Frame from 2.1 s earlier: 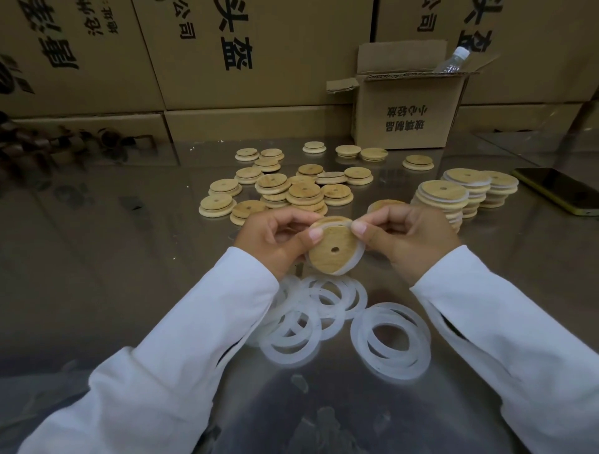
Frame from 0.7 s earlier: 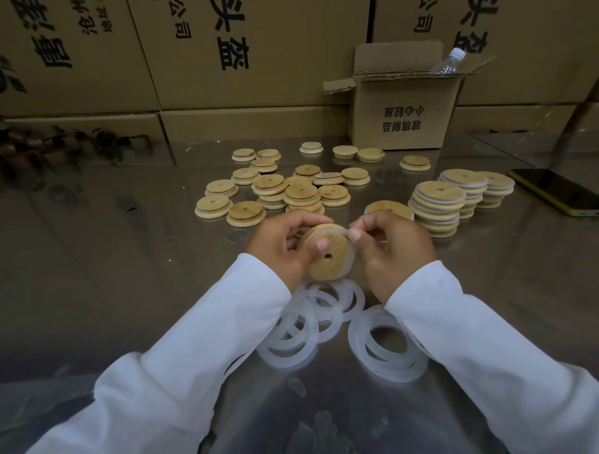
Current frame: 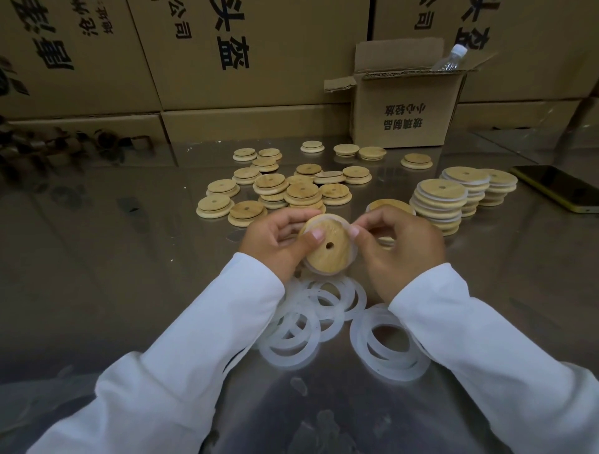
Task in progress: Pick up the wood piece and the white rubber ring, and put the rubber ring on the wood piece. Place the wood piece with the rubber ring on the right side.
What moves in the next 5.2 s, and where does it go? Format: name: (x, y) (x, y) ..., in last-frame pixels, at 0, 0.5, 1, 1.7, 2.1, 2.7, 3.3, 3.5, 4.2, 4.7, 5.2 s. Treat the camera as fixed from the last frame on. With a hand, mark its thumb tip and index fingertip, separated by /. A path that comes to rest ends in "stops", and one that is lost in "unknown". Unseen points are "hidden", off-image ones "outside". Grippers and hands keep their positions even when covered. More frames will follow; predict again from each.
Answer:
round wooden lid: (328, 244) (323, 239) (318, 235) (317, 234) (318, 237) (316, 238) (324, 242) (374, 202) (391, 197) stops
white rubber ring: (330, 245) (326, 239) (321, 235) (320, 235) (320, 239) (318, 240) (324, 244) (374, 205) (391, 200) stops
round wooden lid: (246, 212) (246, 212) (246, 212) (246, 212) (246, 212) (246, 212) (246, 212) (246, 212) (249, 212) (272, 197) (338, 233)
left hand: (323, 230)/(326, 212) (315, 226)/(321, 207) (308, 220)/(313, 202) (306, 217)/(311, 200) (307, 221)/(312, 206) (305, 223)/(310, 209) (313, 227)/(318, 210) (303, 216)/(303, 203) (253, 201)/(238, 184) (287, 208)/(271, 170) (363, 232)/(322, 175)
right hand: (346, 223)/(346, 227) (348, 222)/(347, 226) (341, 233)/(344, 231) (344, 232)/(344, 242) (344, 232)/(344, 241) (342, 234)/(341, 239) (336, 236)/(334, 231) (388, 199)/(389, 199) (391, 183)/(406, 195) (360, 198)/(370, 202) (354, 223)/(354, 212)

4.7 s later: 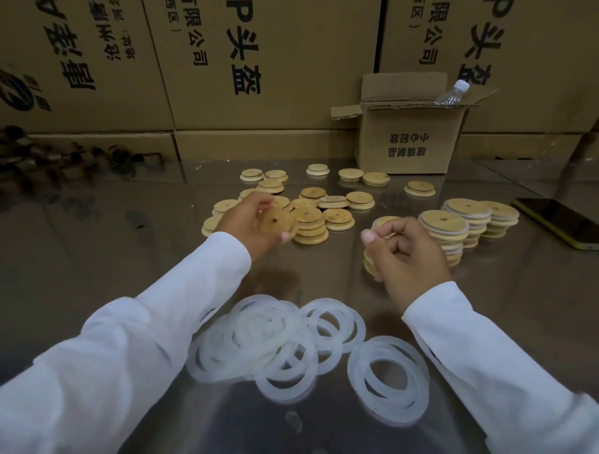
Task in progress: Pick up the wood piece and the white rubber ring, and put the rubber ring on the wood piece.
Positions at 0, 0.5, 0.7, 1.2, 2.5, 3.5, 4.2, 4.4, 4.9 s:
round wooden lid: (276, 224) (339, 265) (323, 281) (295, 253) (296, 253) (335, 275) (333, 271) (332, 270) (333, 276)
white rubber ring: hidden hidden hidden (324, 323) (328, 321) (336, 270) stops
left hand: (290, 234)/(276, 196) (363, 265)/(325, 205) (330, 241)/(307, 240) (282, 233)/(289, 234) (281, 229)/(290, 233) (327, 266)/(338, 245) (324, 261)/(333, 245) (323, 260)/(331, 245) (325, 263)/(336, 252)
right hand: (361, 230)/(371, 234) (355, 253)/(355, 243) (338, 265)/(340, 249) (319, 310)/(326, 310) (326, 293)/(326, 296) (351, 248)/(353, 242) (358, 241)/(358, 247) (360, 241)/(358, 249) (354, 245)/(352, 251)

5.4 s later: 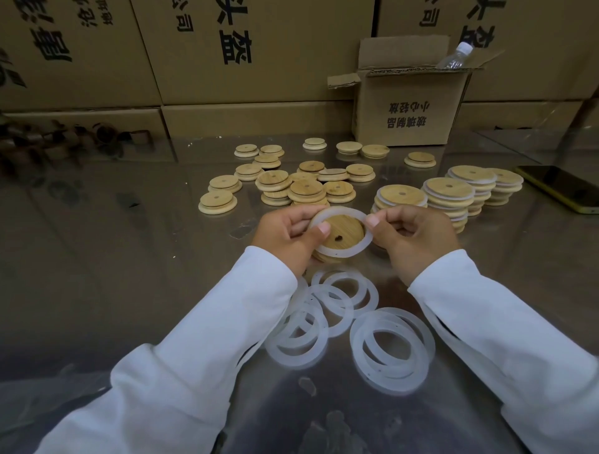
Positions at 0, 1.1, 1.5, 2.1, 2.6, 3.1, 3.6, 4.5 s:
round wooden lid: (338, 237) (341, 226) (335, 247) (336, 245) (340, 256) (338, 242) (339, 237) (337, 231)
white rubber ring: (341, 232) (340, 221) (338, 248) (338, 246) (341, 256) (342, 244) (340, 237) (338, 231)
left hand: (326, 226)/(334, 209) (331, 225)/(331, 204) (335, 230)/(339, 216) (328, 233)/(334, 221) (334, 237)/(342, 231) (332, 231)/(341, 215) (326, 224)/(332, 213) (322, 221)/(326, 210)
right hand: (362, 213)/(364, 218) (361, 214)/(363, 223) (354, 226)/(358, 231) (350, 225)/(355, 227) (348, 231)/(348, 234) (358, 220)/(357, 226) stops

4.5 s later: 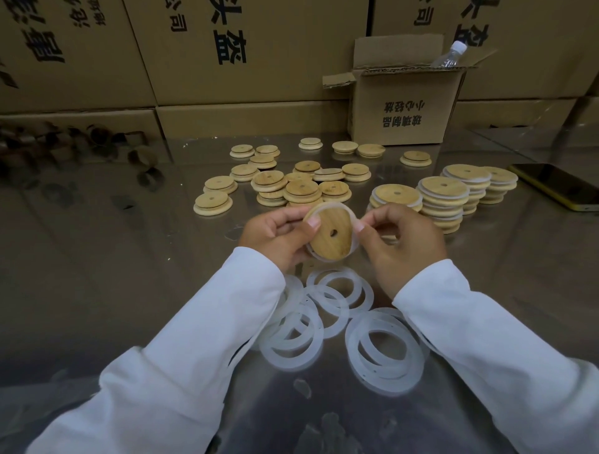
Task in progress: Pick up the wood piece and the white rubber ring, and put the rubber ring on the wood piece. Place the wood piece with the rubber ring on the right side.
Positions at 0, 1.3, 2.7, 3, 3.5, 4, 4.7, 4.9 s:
round wooden lid: (332, 231) (325, 228) (327, 227) (325, 227) (324, 228) (328, 226) (358, 214) (444, 173)
white rubber ring: (333, 231) (327, 227) (329, 226) (327, 227) (326, 229) (330, 226) (358, 216) (443, 176)
left hand: (317, 222)/(321, 210) (306, 216)/(317, 205) (308, 211)/(315, 203) (305, 213)/(313, 203) (304, 219)/(311, 212) (306, 217)/(313, 207) (320, 214)/(326, 207) (318, 211)/(322, 205)
right hand: (351, 218)/(356, 226) (352, 217)/(351, 227) (344, 239)/(353, 226) (344, 241)/(359, 228) (340, 235)/(356, 221) (348, 238)/(361, 228) (371, 201)/(381, 191) (463, 166)/(478, 159)

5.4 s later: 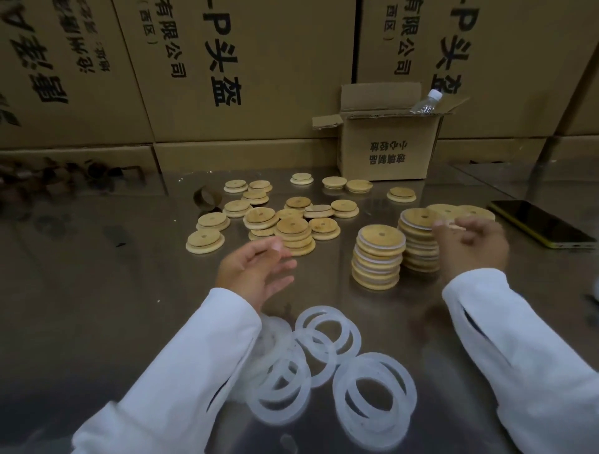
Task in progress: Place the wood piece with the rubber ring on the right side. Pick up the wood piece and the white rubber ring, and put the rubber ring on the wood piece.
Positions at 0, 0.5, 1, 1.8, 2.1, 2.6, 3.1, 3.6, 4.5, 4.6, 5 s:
round wooden lid: (204, 241) (208, 237) (282, 223) (308, 268) (303, 268) (304, 271) (327, 286) (325, 277) (318, 272) stops
white rubber ring: (322, 330) (322, 330) (322, 330) (322, 330) (322, 331) (330, 289) (328, 280) (326, 274) (321, 266) stops
left hand: (279, 245)/(283, 238) (218, 234)/(200, 224) (295, 231)/(277, 193) (301, 256)/(304, 253) (296, 256)/(304, 248) (299, 256)/(307, 251) (315, 269)/(329, 262) (313, 261)/(325, 251) (305, 253)/(317, 243) stops
right hand: (435, 219)/(453, 218) (369, 254)/(372, 237) (353, 246)/(358, 241) (349, 249)/(334, 264) (322, 310)/(336, 313) (343, 272)/(349, 273) (339, 262)/(344, 265) (339, 256)/(340, 261) (343, 254)/(344, 255) (342, 255)/(343, 258) (338, 255)/(341, 257)

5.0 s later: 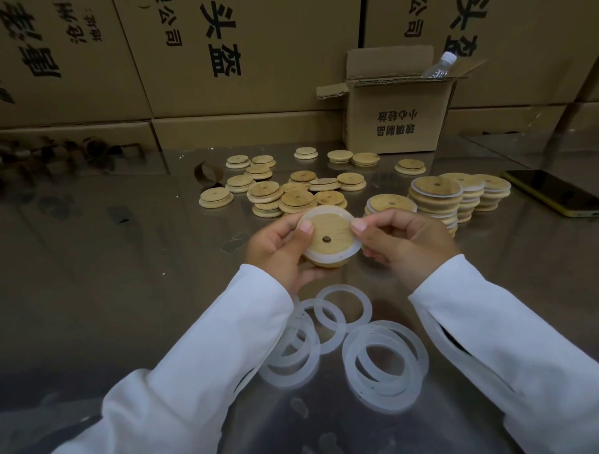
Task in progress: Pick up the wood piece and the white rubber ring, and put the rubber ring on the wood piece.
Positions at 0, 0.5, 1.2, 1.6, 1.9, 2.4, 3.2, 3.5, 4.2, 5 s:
round wooden lid: (328, 238) (330, 230) (330, 238) (326, 239) (329, 256) (331, 245) (331, 257) (331, 255) (325, 246) (324, 238)
white rubber ring: (329, 234) (330, 226) (332, 240) (325, 239) (330, 256) (335, 248) (335, 259) (335, 256) (328, 248) (329, 239)
left hand: (312, 223)/(324, 211) (321, 221)/(324, 213) (328, 235)/(330, 222) (325, 239)/(323, 230) (333, 245)/(335, 236) (333, 241)/(334, 231) (333, 244)/(335, 239) (334, 245)/(334, 240) (330, 238)/(329, 230) (326, 226)/(331, 214)
right hand: (347, 222)/(350, 224) (353, 227)/(353, 231) (356, 221)/(356, 226) (348, 230)/(348, 231) (345, 235)/(345, 239) (358, 222)/(358, 228) (347, 234)/(352, 240) (354, 233)/(358, 238) (345, 232)/(348, 236) (356, 223)/(359, 228)

